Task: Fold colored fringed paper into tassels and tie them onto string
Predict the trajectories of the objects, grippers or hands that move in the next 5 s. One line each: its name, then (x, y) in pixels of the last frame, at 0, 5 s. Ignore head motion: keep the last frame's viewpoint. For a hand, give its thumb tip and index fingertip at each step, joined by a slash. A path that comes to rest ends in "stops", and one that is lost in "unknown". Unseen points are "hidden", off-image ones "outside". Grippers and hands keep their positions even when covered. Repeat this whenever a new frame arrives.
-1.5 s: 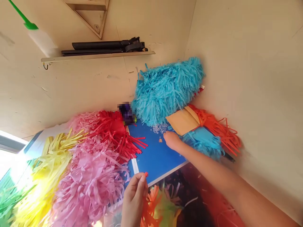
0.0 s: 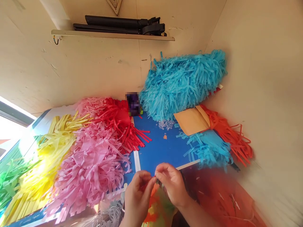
orange paper tassel: (153, 201) (170, 212)
left hand: (154, 178)/(152, 179) (174, 201)/(171, 196)
right hand: (156, 173)/(156, 171) (200, 179)/(190, 184)

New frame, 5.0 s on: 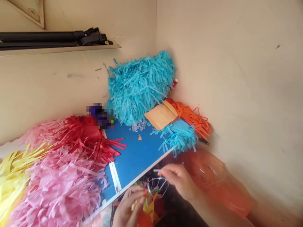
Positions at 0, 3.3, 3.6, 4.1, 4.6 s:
blue paper tassel: hidden hidden (133, 212) (128, 218) (130, 220)
white string: (160, 181) (167, 187) (166, 182) (167, 181) (169, 182)
right hand: (162, 169)/(158, 176) (127, 194)/(130, 198) (131, 187)/(133, 194) (136, 189)/(137, 205) (137, 191)/(139, 205)

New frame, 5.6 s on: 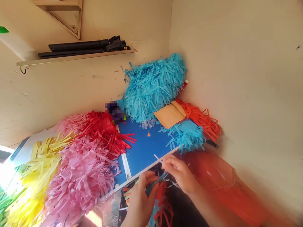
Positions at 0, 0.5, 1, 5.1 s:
blue paper tassel: (152, 199) (142, 218) (145, 215) hidden
orange paper tassel: (163, 205) (163, 205) (164, 213) hidden
white string: (171, 183) (226, 182) (202, 175) hidden
left hand: (155, 183)/(154, 176) (159, 188)/(161, 190) (161, 186)/(161, 190) unknown

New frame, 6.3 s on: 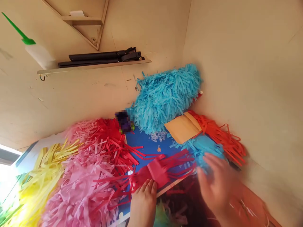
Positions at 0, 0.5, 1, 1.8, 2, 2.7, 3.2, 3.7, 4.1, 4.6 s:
red fringed paper sheet: (157, 172) (149, 174) (148, 166) (151, 172) (151, 172) (152, 170) (153, 170) (157, 170) (155, 167) (154, 167)
left hand: (147, 192)/(155, 183) (107, 198)/(111, 181) (149, 178)/(146, 178) (144, 181)/(146, 182) (143, 171)/(144, 174) (145, 164)/(142, 172) (145, 163)/(141, 170) (146, 168)/(151, 168) (147, 177)/(153, 169) (150, 178)/(153, 169)
right hand: (197, 166)/(200, 155) (165, 174)/(158, 175) (160, 164)/(157, 166) (159, 172)/(158, 173) (158, 165)/(159, 168) (161, 166)/(162, 167) (162, 165)/(163, 167) (165, 164)/(163, 159) (157, 184)/(155, 169) (158, 171)/(159, 176)

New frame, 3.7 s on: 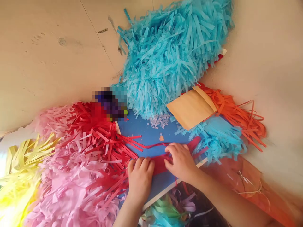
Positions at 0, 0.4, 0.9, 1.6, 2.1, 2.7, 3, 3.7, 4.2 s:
red fringed paper sheet: (160, 165) (158, 163) (157, 164) (155, 168) (153, 167) (154, 167) (154, 168) (156, 163) (154, 164)
left hand: (147, 164)/(152, 162) (149, 176)/(155, 165) (153, 178)/(155, 167) (143, 179)/(150, 173) (142, 174)/(143, 177) (142, 171)/(141, 178) (142, 170)/(141, 178) (145, 181)/(151, 173) (149, 172)/(149, 172)
right hand: (169, 156)/(167, 151) (163, 185)/(158, 167) (163, 169)/(163, 173) (164, 165)/(163, 167) (161, 161)/(166, 163) (161, 159)/(169, 161) (161, 158)/(170, 160) (168, 162)/(166, 156) (159, 162)/(161, 161)

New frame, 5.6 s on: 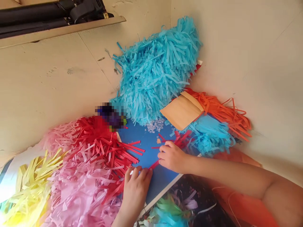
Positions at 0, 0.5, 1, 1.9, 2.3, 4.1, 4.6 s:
red fringed paper sheet: (154, 166) (154, 164) (154, 169) (155, 170) (158, 168) outside hidden
left hand: (145, 174)/(151, 170) (149, 168)/(151, 171) (147, 174)/(150, 174) (145, 175)/(146, 180) (146, 179)/(155, 172) unknown
right hand: (161, 159)/(164, 162) (156, 162)/(159, 160) (159, 162)/(161, 165) (164, 160)/(167, 162) (164, 160)/(167, 162) outside/(143, 214) (150, 151)/(147, 150)

